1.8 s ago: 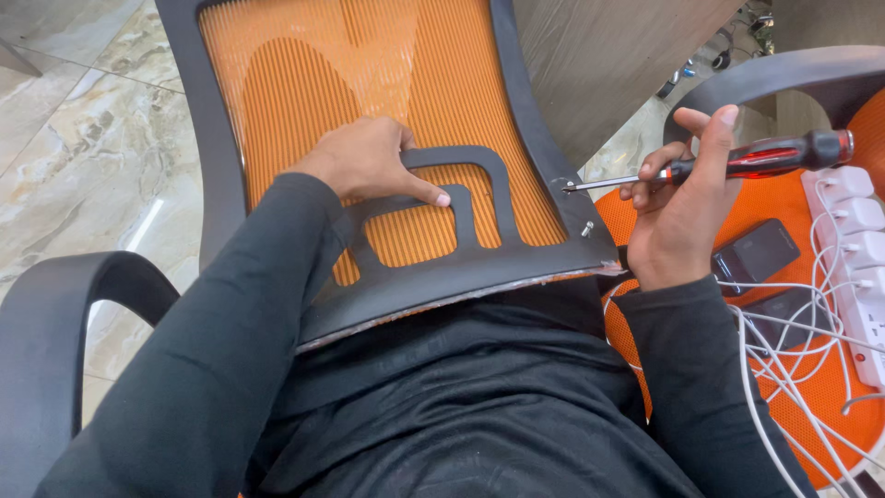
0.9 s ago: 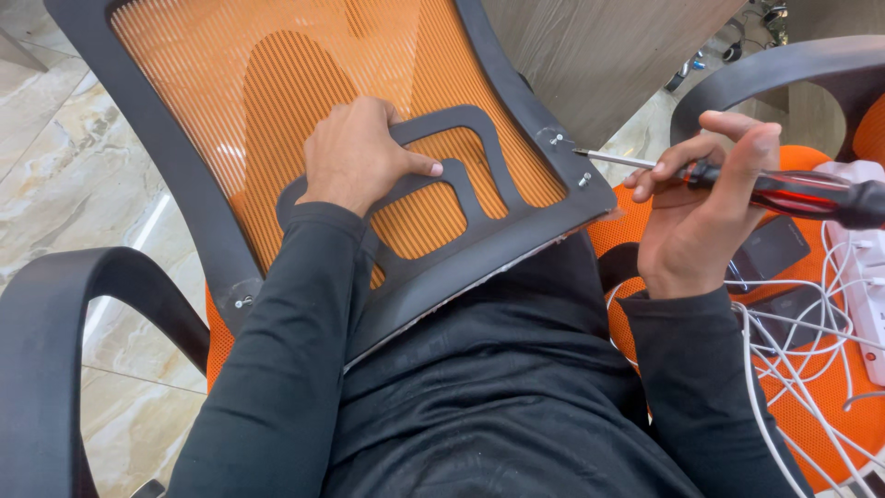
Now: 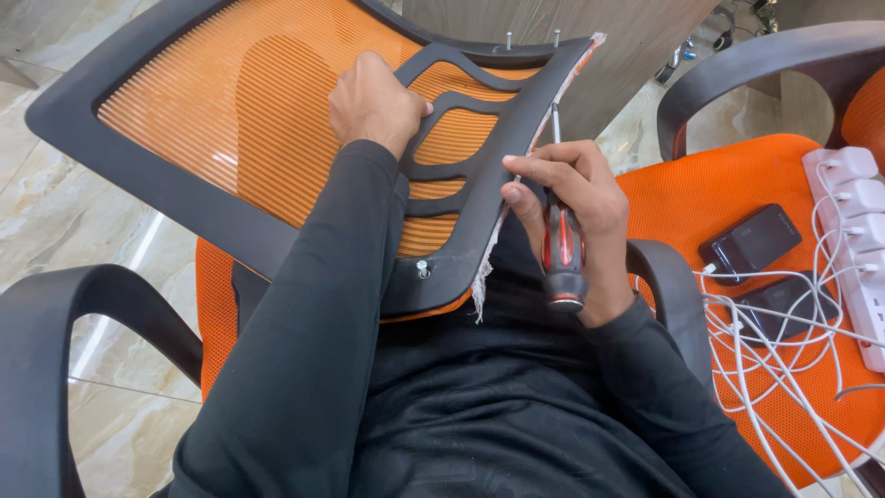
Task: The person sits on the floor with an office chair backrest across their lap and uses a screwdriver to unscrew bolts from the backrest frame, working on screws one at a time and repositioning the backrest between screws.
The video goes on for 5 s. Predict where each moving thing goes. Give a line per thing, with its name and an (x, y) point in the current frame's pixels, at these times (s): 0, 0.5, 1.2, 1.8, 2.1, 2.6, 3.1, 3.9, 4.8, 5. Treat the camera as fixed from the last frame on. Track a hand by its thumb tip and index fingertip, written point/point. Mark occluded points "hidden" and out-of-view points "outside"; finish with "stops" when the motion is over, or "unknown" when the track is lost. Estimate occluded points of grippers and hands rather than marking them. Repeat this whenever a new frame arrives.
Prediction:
orange mesh chair backrest with black frame: (290, 118) (257, 130) (248, 126) (255, 126) (255, 127) (253, 128) (252, 127) (251, 128) (237, 134) (240, 131)
red and black screwdriver: (560, 221) (576, 191) (565, 179) (654, 174) (656, 169) (652, 168) (615, 115) (614, 113) (585, 109) (604, 111)
small silver screw: hidden (496, 239) (502, 226) (498, 225) (498, 221) (502, 222) (500, 219) (496, 220) stops
left hand: (427, 107)/(388, 89) (413, 64)/(373, 67) (517, 175)/(488, 136) (520, 244)/(512, 187) (514, 239)/(496, 218) (511, 242)/(496, 223) (508, 232)/(495, 218) (500, 233)/(503, 212) stops
right hand: (503, 186)/(513, 161) (531, 163)/(531, 148) (535, 154)/(532, 143) (630, 125)/(586, 126) (654, 124)/(599, 122) (652, 131)/(595, 121) (556, 135)/(567, 77) (561, 138)/(550, 83) (529, 151)/(547, 81) (538, 149)/(542, 84)

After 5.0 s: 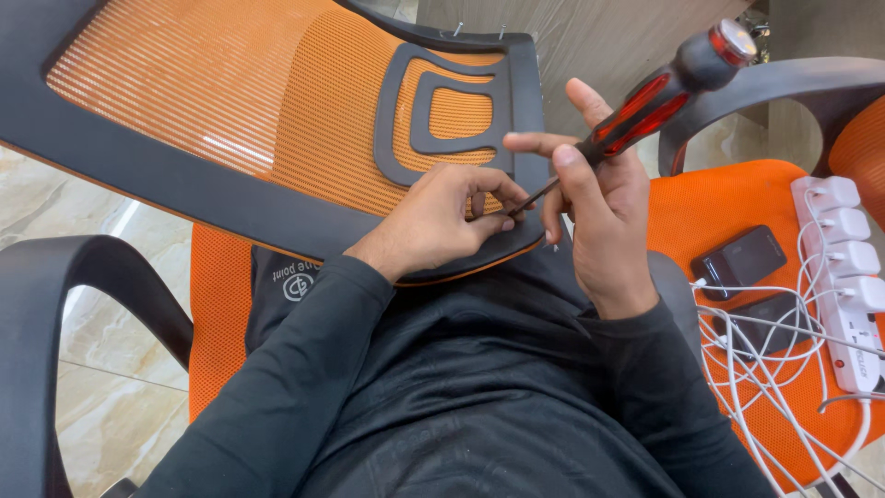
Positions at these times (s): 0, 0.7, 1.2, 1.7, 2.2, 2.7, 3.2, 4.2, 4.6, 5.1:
orange mesh chair backrest with black frame: (265, 105) (265, 106) (266, 107) (267, 106) (265, 106) (267, 108) (258, 111) (306, 100) (323, 102) (312, 105)
red and black screwdriver: (636, 116) (637, 115) (635, 112) (636, 112) (648, 124) (653, 126) (650, 138) (652, 135) (667, 118) (622, 132)
left hand: (511, 229)/(522, 204) (510, 227)/(526, 206) (509, 230)/(521, 204) (511, 228)/(521, 204) (512, 228)/(522, 206) (510, 226)/(521, 198) (510, 227)/(516, 197) (514, 267)/(508, 199) (521, 259)/(496, 207) (496, 225)/(503, 210)
right hand: (568, 148)/(575, 85) (582, 152)/(576, 90) (583, 148)/(576, 97) (578, 150)/(576, 98) (589, 147)/(580, 97) (611, 145)/(590, 92) (614, 144)/(589, 100) (635, 130)/(596, 101) (651, 113)/(608, 98) (576, 141)/(554, 112)

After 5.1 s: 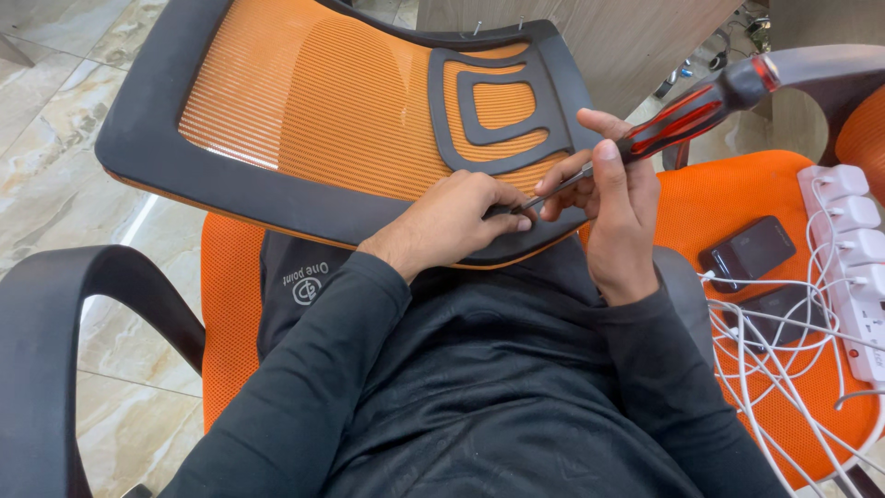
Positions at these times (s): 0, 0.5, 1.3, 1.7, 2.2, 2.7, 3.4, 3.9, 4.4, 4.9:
red and black screwdriver: (655, 134) (653, 134) (653, 136) (640, 130) (630, 114) (614, 99) (634, 119) (616, 99) (623, 113) (624, 114)
left hand: (526, 227)/(531, 212) (521, 227)/(519, 213) (521, 232)/(515, 218) (524, 234)/(504, 212) (522, 229)/(506, 212) (526, 233)/(505, 216) (523, 226)/(509, 215) (518, 228)/(508, 208) (515, 227)/(498, 213) (512, 221)/(503, 212)
right hand: (610, 144)/(586, 115) (610, 145)/(592, 114) (608, 146)/(590, 113) (593, 143)/(576, 115) (581, 140)/(560, 118) (570, 127)/(541, 117) (576, 136)/(563, 102) (580, 138)/(561, 100) (586, 136)/(560, 99) (586, 141)/(560, 104)

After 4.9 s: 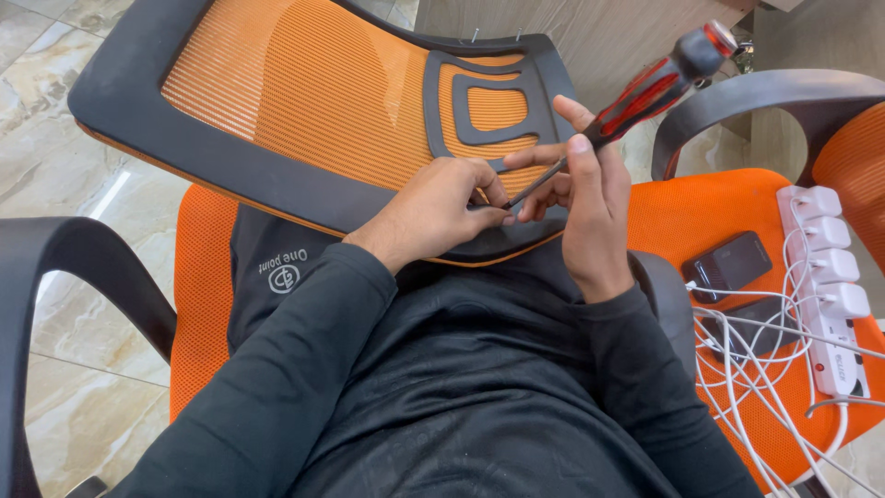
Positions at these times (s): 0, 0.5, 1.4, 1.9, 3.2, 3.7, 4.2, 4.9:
red and black screwdriver: (624, 113) (625, 115) (613, 107) (617, 98) (602, 102) (626, 112) (633, 114) (696, 128)
left hand: (507, 216)/(498, 207) (504, 214)/(500, 205) (505, 215)/(499, 205) (509, 216)/(501, 201) (515, 217)/(504, 204) (513, 220)/(505, 206) (509, 215)/(502, 200) (508, 184)/(505, 183)
right hand: (585, 138)/(561, 100) (594, 140)/(578, 98) (584, 139)/(577, 85) (579, 131)/(570, 84) (549, 143)/(563, 92) (569, 130)/(574, 91) (591, 136)/(580, 87) (695, 109)/(646, 97)

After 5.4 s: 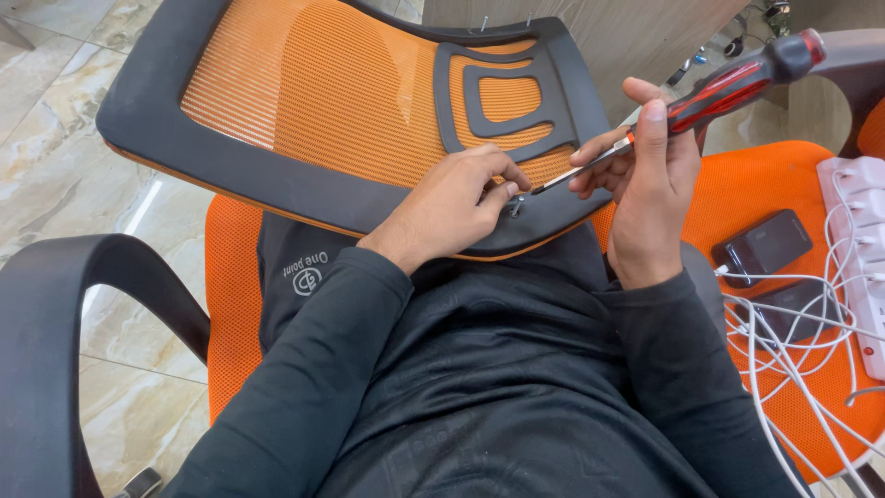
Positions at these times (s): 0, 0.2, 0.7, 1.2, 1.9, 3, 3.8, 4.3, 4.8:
red and black screwdriver: (684, 113) (665, 118) (666, 119) (668, 118) (666, 110) (640, 87) (636, 85) (643, 86) (648, 95)
small silver screw: (516, 206) (517, 204) (522, 204) (525, 205) (536, 201) (532, 204) stops
left hand: (514, 185)/(519, 185) (508, 194)/(515, 191) (517, 207)/(516, 201) (517, 209)/(515, 204) (540, 214)/(520, 204) (537, 217)/(520, 205) stops
right hand: (664, 106)/(631, 85) (642, 112)/(616, 88) (636, 116)/(613, 89) (633, 120)/(615, 88) (614, 118)/(605, 86) (591, 135)/(578, 94) (593, 134)/(587, 86) (597, 123)/(573, 89) (596, 129)/(586, 87)

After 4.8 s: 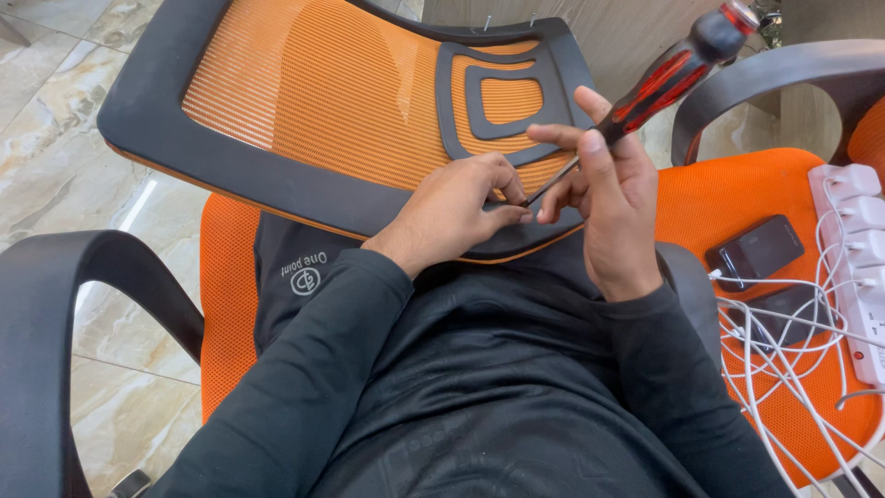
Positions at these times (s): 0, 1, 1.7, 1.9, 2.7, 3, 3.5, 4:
red and black screwdriver: (644, 101) (640, 101) (641, 96) (642, 102) (637, 101) (627, 89) (645, 107) (647, 114)

